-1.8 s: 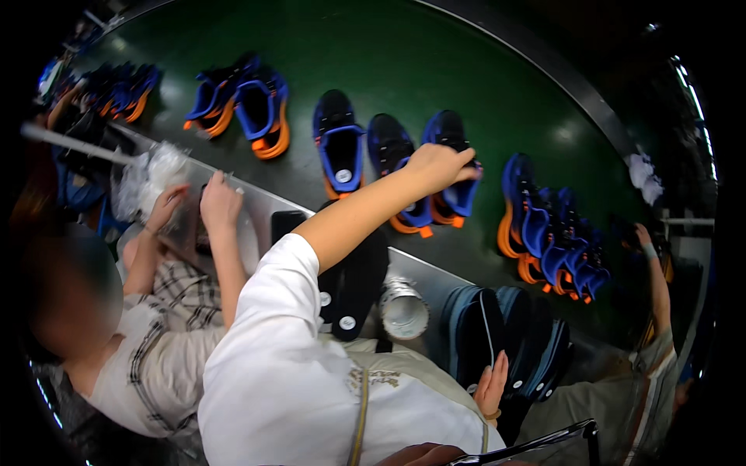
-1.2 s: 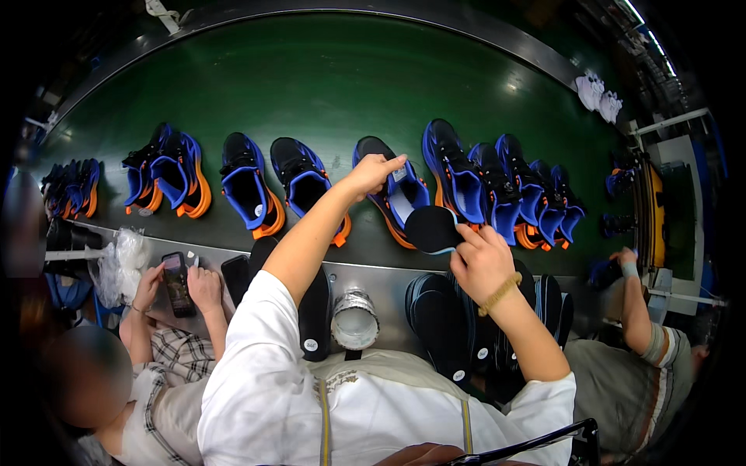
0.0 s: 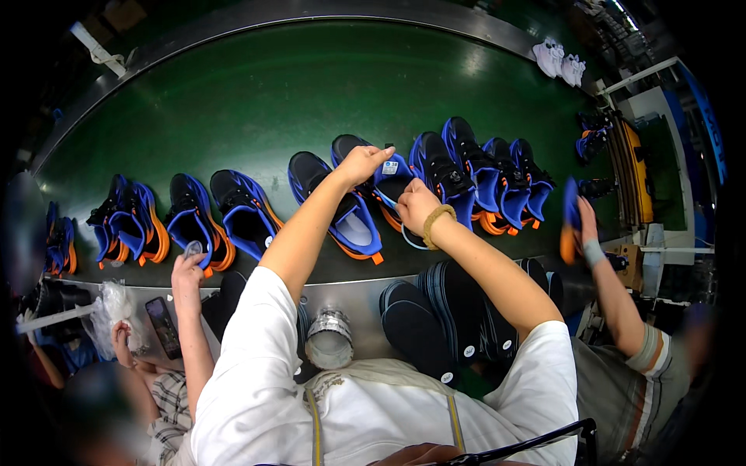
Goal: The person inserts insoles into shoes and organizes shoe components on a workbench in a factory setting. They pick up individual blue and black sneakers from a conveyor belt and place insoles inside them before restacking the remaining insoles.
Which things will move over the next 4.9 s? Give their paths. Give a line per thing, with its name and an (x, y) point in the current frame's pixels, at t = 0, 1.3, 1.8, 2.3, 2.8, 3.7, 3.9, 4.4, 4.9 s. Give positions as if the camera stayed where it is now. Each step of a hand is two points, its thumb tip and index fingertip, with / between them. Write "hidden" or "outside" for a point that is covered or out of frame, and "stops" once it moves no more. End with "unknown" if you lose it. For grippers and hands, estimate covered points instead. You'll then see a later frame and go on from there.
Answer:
black insole with blue edge: (399, 207) (408, 197) (403, 197) hidden hidden (400, 213) (405, 209) (407, 229) (413, 224)
left hand: (394, 151)/(388, 163) (403, 161)/(397, 169) (404, 170)/(395, 171) (410, 171)/(396, 167) (412, 179)/(397, 164) (386, 199)/(390, 181) (405, 195)/(414, 181) (381, 236)/(382, 235) (385, 235)/(385, 237)
right hand: (402, 205)/(404, 206) (412, 223)/(422, 213) (403, 211)/(405, 208) (409, 215)/(395, 201) (401, 209)/(401, 206) (430, 266)/(425, 250) (425, 239)/(426, 229) (424, 264)/(426, 251) (427, 265)/(427, 249)

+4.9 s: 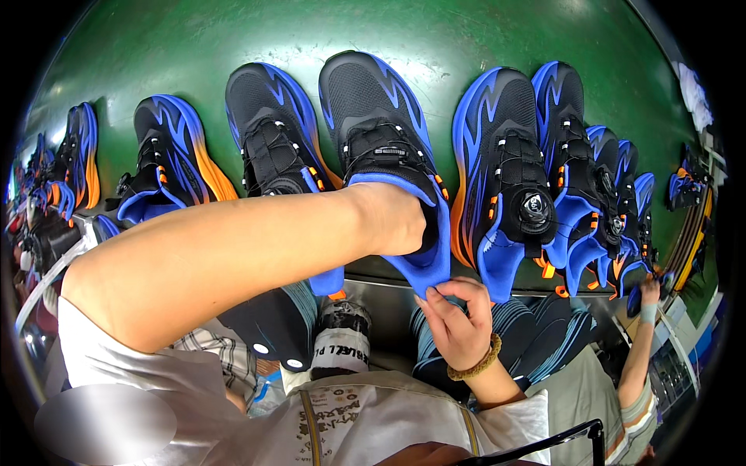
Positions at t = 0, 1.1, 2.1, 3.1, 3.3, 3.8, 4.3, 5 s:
black and blue sneaker: (283, 169) (297, 163) (296, 173) (273, 191) (264, 183) (276, 167) (457, 175) (440, 190)
black and blue sneaker: (385, 169) (528, 188) stops
black insole with blue edge: (427, 235) (388, 278) (388, 278) (388, 278) (388, 278) (388, 278) hidden hidden
black insole with blue edge: hidden hidden (562, 368) (353, 347) (322, 310) (387, 136) (564, 162) (510, 298)
left hand: (377, 232)/(381, 228) (275, 133)/(275, 120) (300, 169)/(273, 126) (256, 166)/(239, 142) (251, 157)/(248, 143) (220, 133)/(246, 127) (493, 137)/(489, 140) (473, 145)/(432, 164)
right hand: (424, 303)/(431, 290) (451, 384)/(481, 362) (515, 378)/(552, 375) (420, 398)/(424, 395) (384, 355)/(390, 348) (410, 224)/(434, 152) (535, 227)/(576, 182) (517, 343)/(525, 342)

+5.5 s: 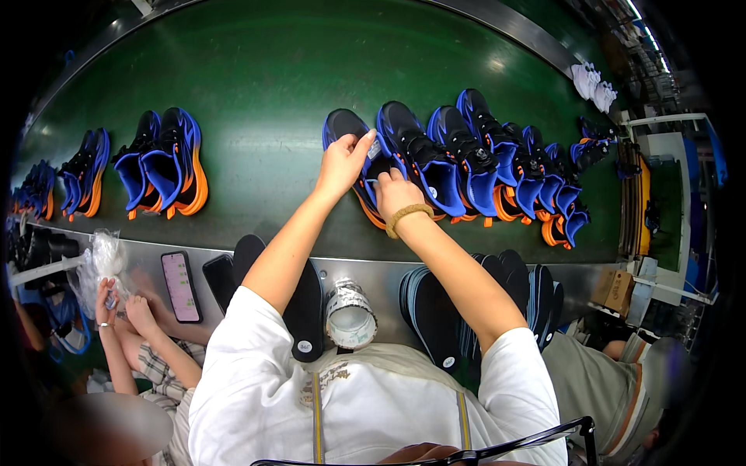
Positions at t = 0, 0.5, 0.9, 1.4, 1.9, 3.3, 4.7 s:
black and blue sneaker: (362, 167) (361, 169) (363, 172) (365, 170) (361, 172) (329, 159) (329, 159)
black and blue sneaker: (464, 161) (464, 161) (464, 161) (464, 161) (464, 161) (466, 167) (474, 176)
black insole with blue edge: (380, 179) (381, 180) (380, 184) (379, 189) (377, 195) (348, 177) (348, 177)
black insole with blue edge: hidden hidden hidden hidden hidden (571, 250) (476, 184)
left hand: (373, 135)/(359, 159) (377, 141)/(359, 159) (376, 144)/(359, 162) (366, 132)/(353, 133) (367, 176)/(363, 162) (475, 164)/(468, 140) (480, 154)/(454, 162)
right hand: (379, 189)/(385, 189) (381, 196)/(384, 194) (377, 195)/(383, 191) (383, 202)/(374, 189) (398, 238)/(401, 224) (535, 287)/(550, 270) (453, 202)/(453, 200)

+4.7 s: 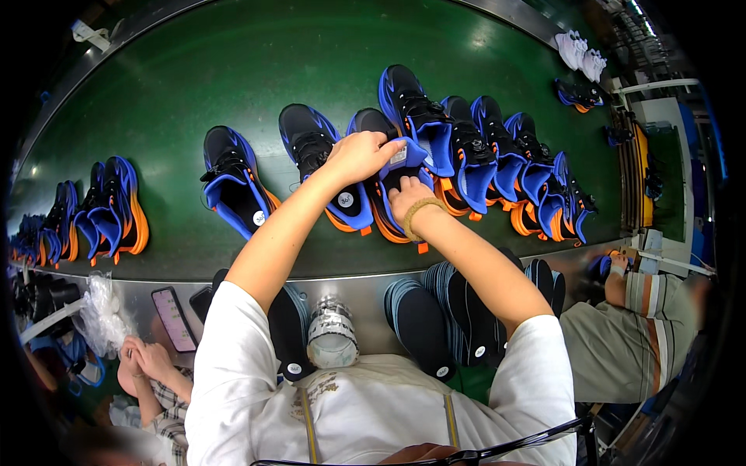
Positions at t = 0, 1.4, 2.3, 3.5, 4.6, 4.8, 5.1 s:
black and blue sneaker: (390, 176) (388, 183) (304, 189) stops
black and blue sneaker: (416, 120) (416, 120) (416, 120) (399, 195) (400, 195) (404, 198) (393, 193)
black insole with blue edge: (399, 183) (396, 202) (308, 210) stops
black insole with blue edge: hidden hidden (500, 305) (409, 218) (402, 206) (406, 210) (412, 219)
left hand: (404, 144)/(377, 158) (373, 173)/(375, 164) (338, 120)/(330, 137) (412, 159)/(388, 175) (404, 169)/(380, 180) (401, 165)/(376, 155) (401, 193)/(392, 176)
right hand: (391, 200)/(395, 197) (394, 267)/(404, 254) (476, 295)/(487, 279) (412, 213)/(412, 212) (410, 230)/(408, 218) (411, 230)/(406, 220) (408, 254)/(420, 244)

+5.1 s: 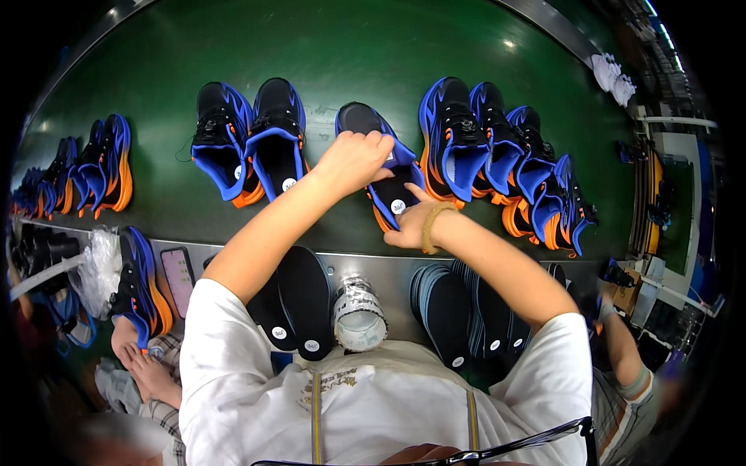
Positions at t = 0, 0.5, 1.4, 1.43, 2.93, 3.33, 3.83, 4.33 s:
black and blue sneaker: (379, 168) (382, 178) (343, 154) stops
black and blue sneaker: (452, 140) (452, 140) (452, 140) (452, 140) (425, 162) stops
black insole with blue edge: (394, 195) (399, 210) (334, 167) stops
black insole with blue edge: hidden hidden (460, 310) (458, 310) (440, 180) (435, 178) (432, 172) hidden
left hand: (388, 169)/(379, 150) (365, 199)/(372, 182) (303, 102)/(316, 110) (304, 99)/(315, 110) (440, 136)/(422, 139) (440, 139)/(423, 136) (439, 142)/(423, 143) (438, 138)/(422, 119)
right hand: (389, 232)/(406, 225) (405, 267)/(408, 251) (448, 344)/(466, 327) (447, 347)/(465, 330) (438, 198)/(444, 188) (434, 194)/(434, 192) (422, 189)/(426, 183) (432, 201)/(429, 191)

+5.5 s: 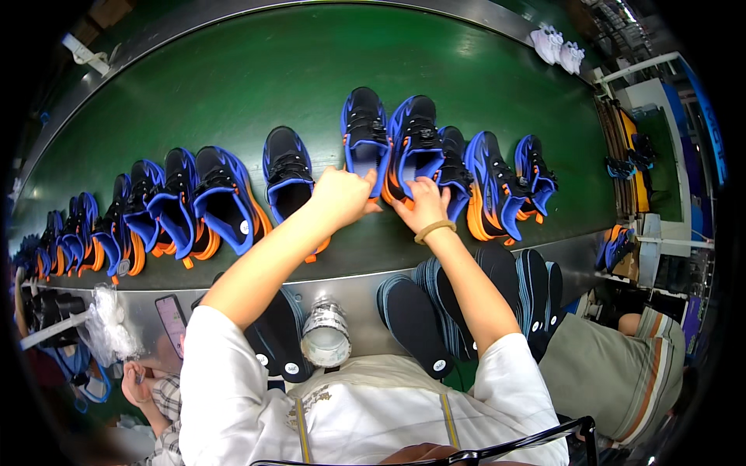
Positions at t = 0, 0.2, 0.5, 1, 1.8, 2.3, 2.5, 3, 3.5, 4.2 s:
black and blue sneaker: (366, 142) (354, 155) (354, 174) (349, 175) (350, 192) (349, 192) (351, 191) (351, 191) (349, 190) (357, 196)
black and blue sneaker: (414, 151) (405, 173) (410, 172) (403, 172) stops
black insole with blue edge: (455, 301) (455, 301) (455, 301) (466, 295) (367, 196) (369, 203) (364, 200) (362, 204) (365, 214) (368, 211)
left hand: (370, 201)/(357, 186) (385, 211)/(365, 209) (396, 217)/(380, 199) (365, 166)/(349, 138) (357, 167)/(348, 180) (365, 175)/(350, 177) (363, 174)/(355, 179) (360, 176)/(352, 182) (358, 184)/(347, 165) (330, 173)/(327, 156)
right hand: (393, 203)/(408, 183) (402, 229)/(410, 219) (430, 225)/(431, 214) (462, 328)/(478, 303) (371, 207)/(371, 201) (382, 226)/(385, 223) (369, 211)/(372, 209) (376, 225)/(374, 215) (367, 245)/(384, 235) (408, 296)/(409, 271)

